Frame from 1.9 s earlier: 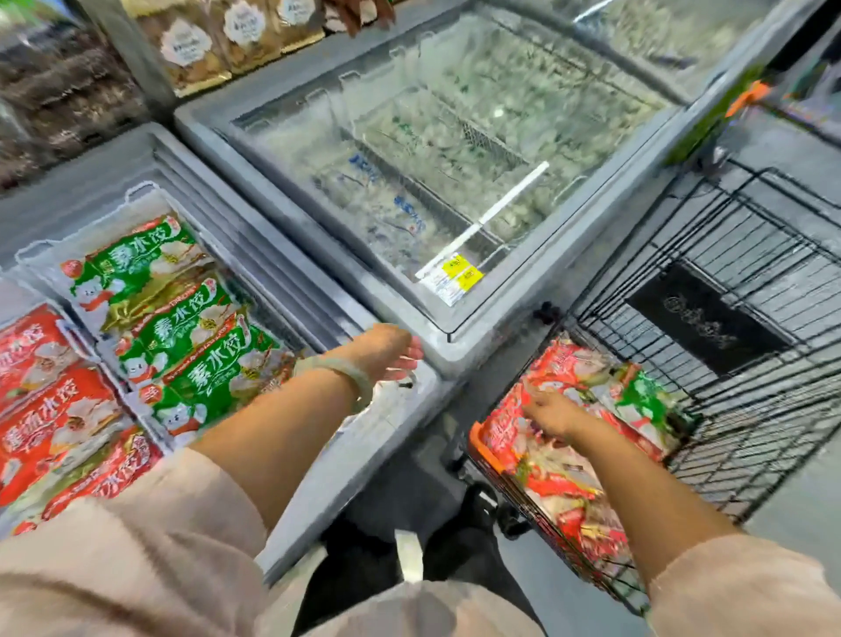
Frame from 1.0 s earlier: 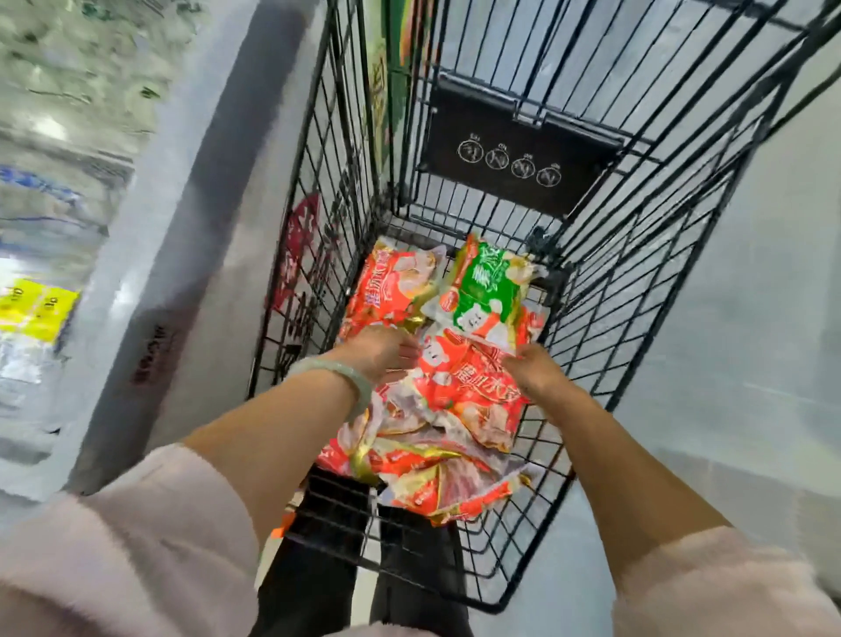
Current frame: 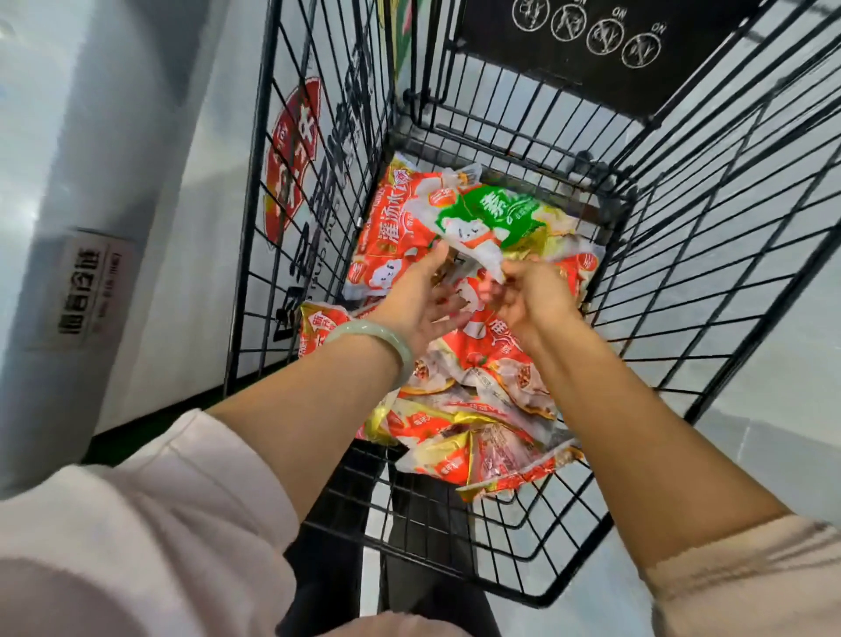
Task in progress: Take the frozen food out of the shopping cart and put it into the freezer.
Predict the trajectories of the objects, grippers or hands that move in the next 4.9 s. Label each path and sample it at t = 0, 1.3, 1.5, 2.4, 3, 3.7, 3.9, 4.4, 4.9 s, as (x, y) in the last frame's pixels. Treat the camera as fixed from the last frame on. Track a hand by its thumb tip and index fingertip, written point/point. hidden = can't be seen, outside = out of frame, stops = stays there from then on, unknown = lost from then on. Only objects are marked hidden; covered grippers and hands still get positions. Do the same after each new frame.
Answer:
green dumpling bag: (489, 223) (24, 358) outside outside outside outside outside outside outside
right hand: (497, 273)/(495, 268) (199, 262)/(213, 358) outside outside outside outside outside outside outside

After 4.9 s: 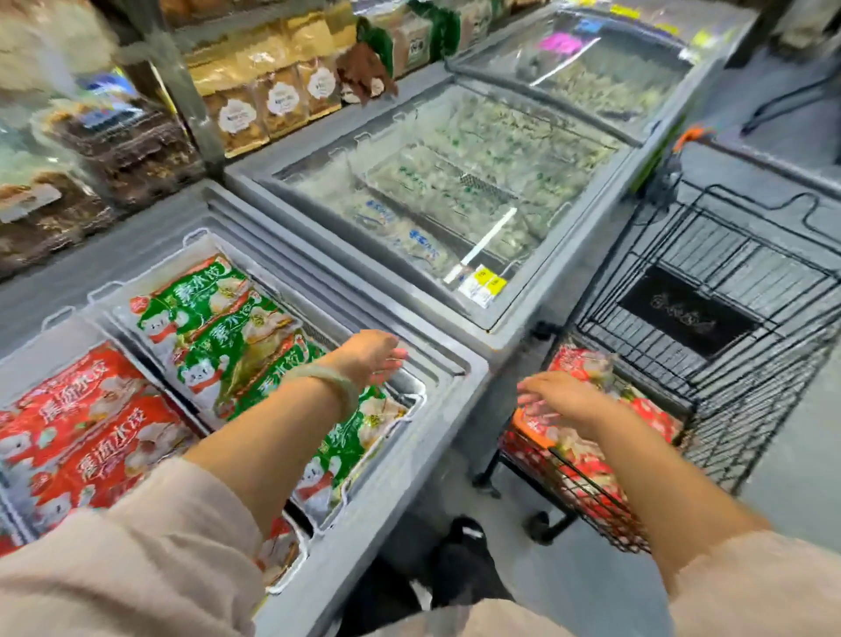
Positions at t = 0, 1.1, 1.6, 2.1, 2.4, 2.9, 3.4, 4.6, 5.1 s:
red dumpling bag: (536, 431) (536, 431) (534, 427) (543, 425) (567, 396) (588, 334) (564, 321) (120, 544) (87, 498)
left hand: (395, 341)/(401, 345) (586, 398)/(580, 404) (545, 408)/(556, 403) (549, 414)/(543, 415) (558, 382)/(558, 386) (560, 362)/(580, 387) (534, 339)/(562, 353) (2, 577)/(36, 558) outside
right hand: (522, 382)/(518, 391) (646, 418)/(638, 427) (571, 407)/(571, 408) (585, 410)/(576, 411) (609, 386)/(596, 389) (643, 320)/(625, 312) (640, 312)/(619, 307) (183, 452)/(218, 452) (104, 436)/(129, 443)

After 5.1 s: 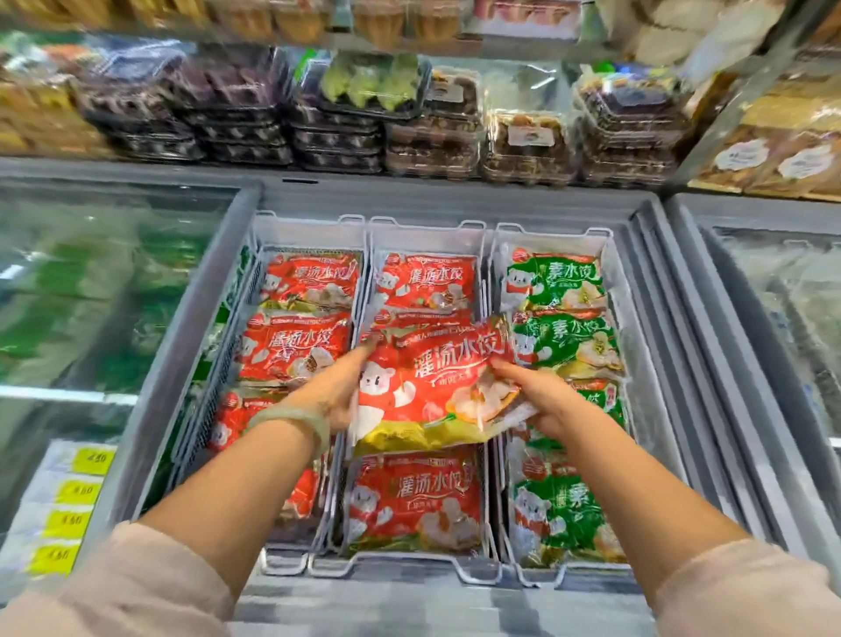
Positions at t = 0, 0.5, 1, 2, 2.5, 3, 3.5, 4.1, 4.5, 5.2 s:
red dumpling bag: (434, 384) (419, 335) (424, 286) stops
left hand: (385, 340)/(411, 359) (370, 307)/(379, 311) (379, 257)/(381, 264) (390, 282)/(397, 288) (422, 335)/(429, 345) (600, 465)/(610, 489) outside outside outside outside
right hand: (487, 364)/(485, 377) (483, 324)/(485, 328) (477, 280)/(476, 280) (488, 324)/(482, 328) (539, 443)/(526, 444) outside outside outside outside outside

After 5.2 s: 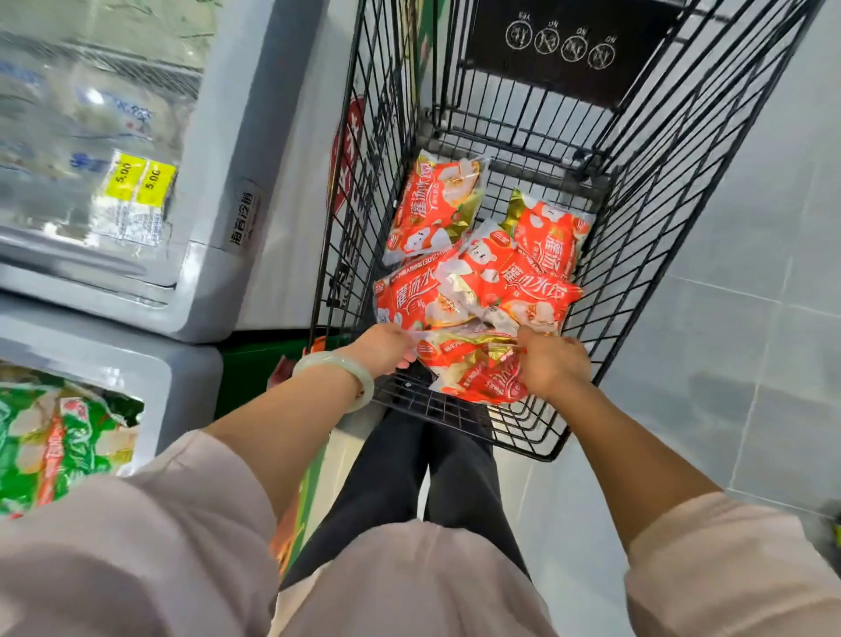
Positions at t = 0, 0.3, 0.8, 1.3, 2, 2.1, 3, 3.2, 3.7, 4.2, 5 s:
red dumpling bag: (476, 365) (487, 353) (461, 274) (241, 343) outside outside outside outside outside outside outside
left hand: (414, 342)/(419, 348) (410, 333)/(416, 337) (343, 310)/(367, 309) outside/(151, 413) outside outside outside outside outside outside outside
right hand: (524, 352)/(517, 341) (517, 326)/(522, 329) (488, 252)/(476, 246) (185, 341)/(143, 330) outside outside outside outside outside outside outside

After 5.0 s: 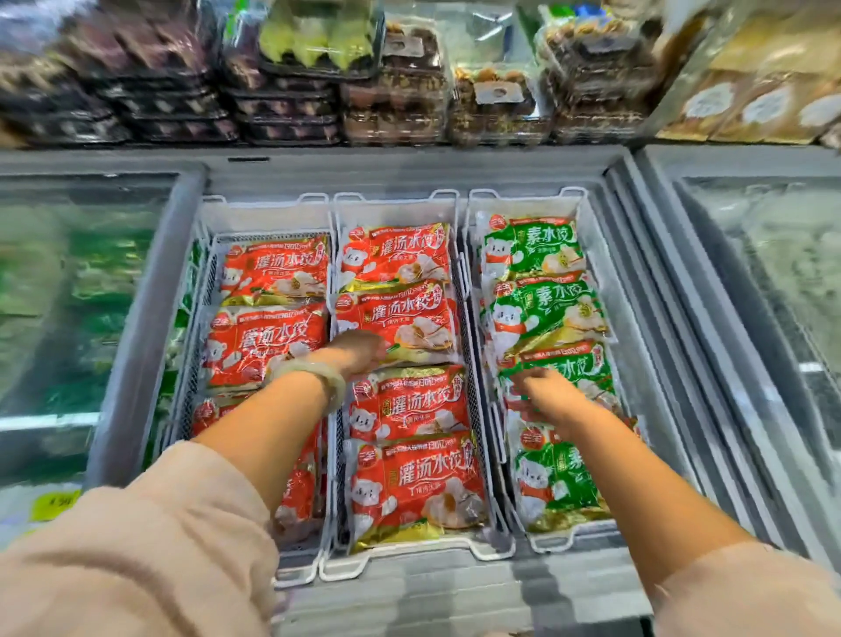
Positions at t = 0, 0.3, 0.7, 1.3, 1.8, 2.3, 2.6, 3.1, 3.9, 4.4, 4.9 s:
left hand: (386, 347)/(392, 353) (440, 393)/(443, 408) (618, 513)/(626, 541) outside outside outside outside outside outside outside outside
right hand: (521, 386)/(514, 384) (564, 479)/(558, 484) outside outside outside outside outside outside outside outside outside

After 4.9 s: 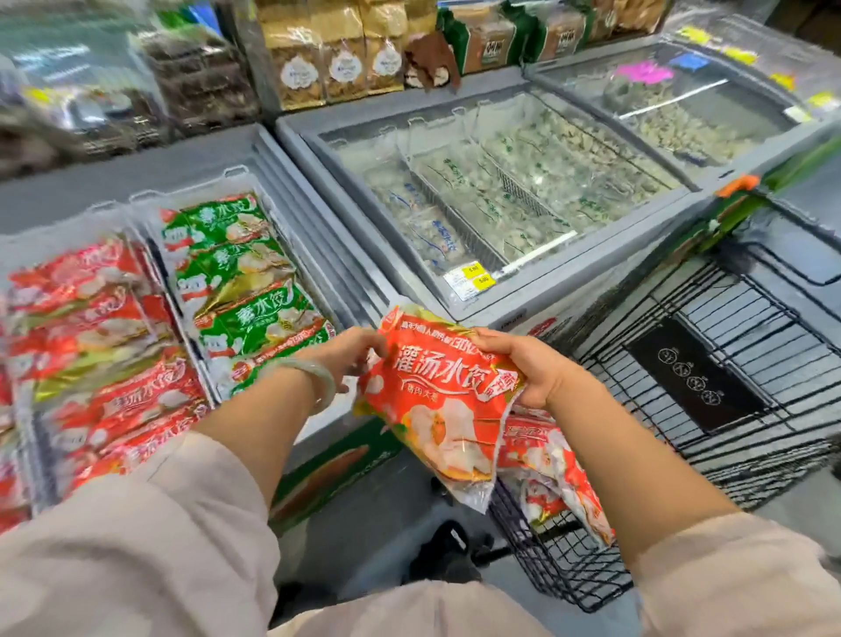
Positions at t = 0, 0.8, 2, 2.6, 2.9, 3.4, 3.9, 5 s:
red dumpling bag: (440, 397) (130, 431) (82, 406) (103, 394) (113, 389) (103, 386) (103, 386) hidden
left hand: (387, 356)/(382, 350) (35, 414)/(68, 406) (23, 419)/(26, 450) (34, 424)/(23, 418) (49, 420)/(64, 411) (30, 411)/(50, 412) unknown
right hand: (469, 344)/(456, 340) (180, 350)/(179, 373) (135, 369)/(135, 377) (141, 394)/(162, 397) (145, 383)/(162, 385) (138, 372)/(139, 377) (299, 408)/(291, 411) (643, 563)/(629, 560)

